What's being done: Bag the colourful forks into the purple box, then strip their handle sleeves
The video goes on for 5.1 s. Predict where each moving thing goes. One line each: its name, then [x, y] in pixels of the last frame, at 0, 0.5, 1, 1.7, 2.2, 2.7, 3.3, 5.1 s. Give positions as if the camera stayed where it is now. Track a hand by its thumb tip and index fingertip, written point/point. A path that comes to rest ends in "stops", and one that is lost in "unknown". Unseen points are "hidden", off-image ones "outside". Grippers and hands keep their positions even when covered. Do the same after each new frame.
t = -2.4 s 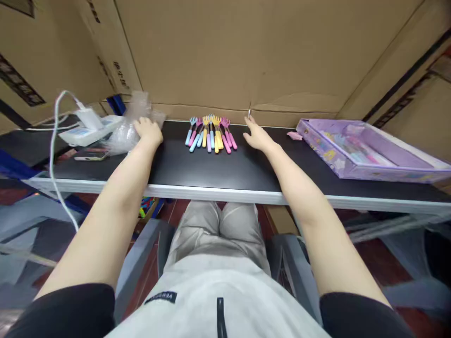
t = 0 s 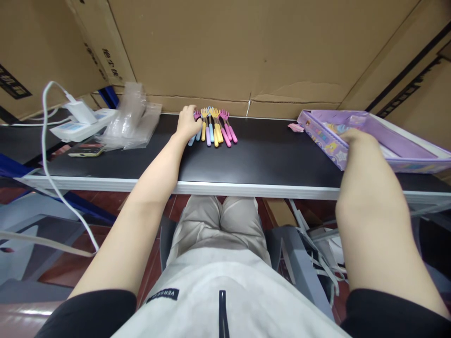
blue fork-shaped scratcher: hidden hidden hidden [274, 101] [225, 119] [222, 125] [264, 106] [246, 116]
clear plastic sleeve: hidden hidden hidden [270, 98] [223, 118] [222, 123] [273, 100] [262, 113]
small pink label card: hidden hidden hidden [248, 83] [230, 87] [210, 90] [311, 81] [303, 110]
left hand: [201, 120]/[200, 107] [200, 123]/[200, 110] [200, 124]/[201, 111] [208, 118]/[209, 110] [226, 114]/[221, 125] [218, 119]/[217, 120] [239, 131]/[231, 127] [225, 124]/[221, 123]

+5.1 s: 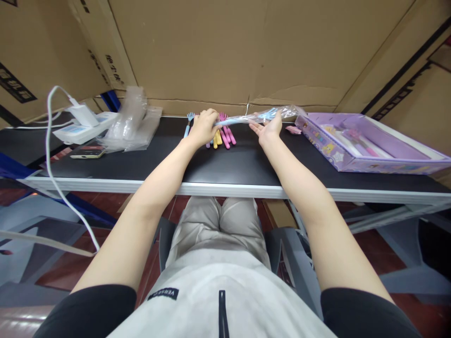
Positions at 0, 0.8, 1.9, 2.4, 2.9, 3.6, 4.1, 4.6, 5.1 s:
blue fork-shaped scratcher: [245, 118] [244, 123] [209, 110] [197, 122] [194, 126] hidden hidden hidden hidden
clear plastic sleeve: [259, 115] [261, 115] [288, 104] [274, 109] [257, 125] [248, 144] [237, 135] [241, 163] [240, 162]
small pink label card: [299, 113] [295, 105] [325, 119] [311, 113] [279, 114] [262, 116] [262, 116] [233, 122] [230, 123]
left hand: [223, 127]/[220, 125] [226, 133]/[222, 135] [201, 122]/[201, 124] [197, 120]/[193, 119] [196, 130]/[193, 124] unknown

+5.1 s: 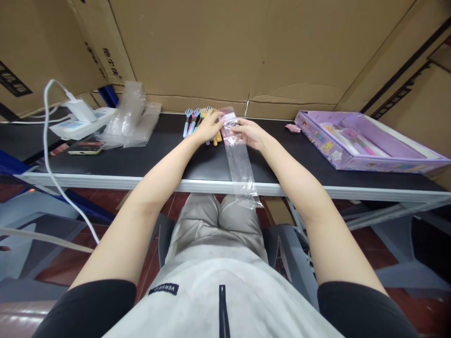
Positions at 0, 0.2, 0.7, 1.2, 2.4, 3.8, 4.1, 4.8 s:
clear plastic sleeve: [240, 160] [238, 160] [224, 164] [202, 164] [201, 162] [207, 157] stops
small pink label card: [230, 120] [227, 120] [226, 123] [228, 127] [232, 120] [263, 109] [260, 110] [255, 115]
left hand: [229, 120]/[227, 117] [226, 123]/[226, 111] [223, 131]/[226, 113] [223, 129]/[226, 114] [233, 122]/[222, 124] [214, 123]/[213, 112] [214, 122]/[216, 108] [213, 123]/[216, 118]
right hand: [227, 131]/[227, 123] [225, 132]/[225, 124] [225, 123]/[230, 116] [227, 125]/[236, 124] [235, 120]/[238, 119] [262, 106]/[267, 108] [259, 115]/[264, 112] [260, 119]/[263, 115]

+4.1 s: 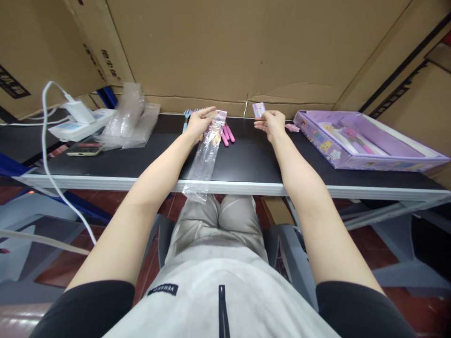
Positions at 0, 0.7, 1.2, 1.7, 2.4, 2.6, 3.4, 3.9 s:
small pink label card: [259, 110] [254, 115] [256, 115] [254, 122] [294, 119] [292, 124] stops
left hand: [213, 122]/[215, 109] [212, 124]/[215, 119] stops
right hand: [258, 115]/[263, 112] [259, 119]/[262, 114] [259, 123]/[261, 116] [254, 127]/[259, 121] [291, 121]/[295, 115] [294, 129]/[296, 122] unknown

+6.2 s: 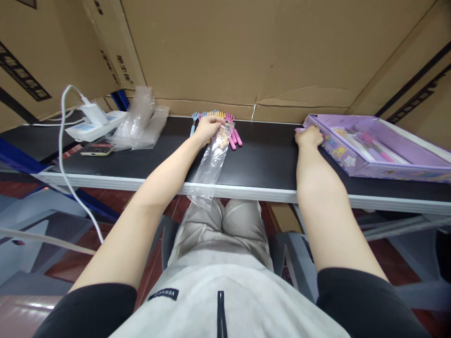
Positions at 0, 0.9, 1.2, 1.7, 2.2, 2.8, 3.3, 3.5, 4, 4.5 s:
clear plastic sleeve: [212, 163] [237, 151] [232, 153] [228, 135] [239, 113] [230, 106] [161, 110] [152, 125] [151, 125] [152, 129]
left hand: [219, 128]/[224, 124] [224, 126]/[223, 108] [225, 127]/[224, 113] [236, 117]/[227, 107] [233, 132]/[237, 114] [233, 117]/[233, 103] [181, 111]/[167, 107] [169, 131]/[153, 125] [178, 134]/[156, 124] [155, 97]/[125, 97]
right hand: [297, 133]/[309, 130] [242, 125]/[235, 103] [231, 133]/[223, 111] [238, 120]/[239, 101] [248, 109]/[256, 91] [249, 105]/[256, 89] [247, 109]/[258, 94] stops

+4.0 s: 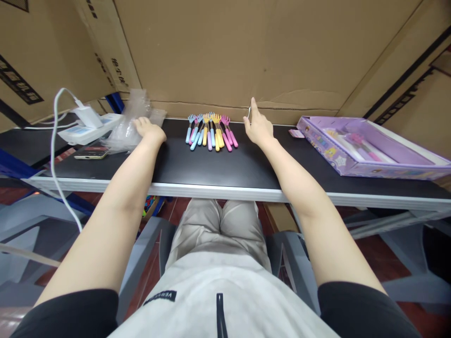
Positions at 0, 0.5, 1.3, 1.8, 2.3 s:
left hand: [174, 136]/[152, 126] [151, 99]/[120, 100] [157, 106]/[141, 100] [160, 132]/[162, 130] [177, 129]/[180, 124]
right hand: [241, 113]/[250, 99] [241, 112]/[250, 99] [242, 115]/[253, 100] [242, 127]/[250, 108] [245, 138]/[248, 134]

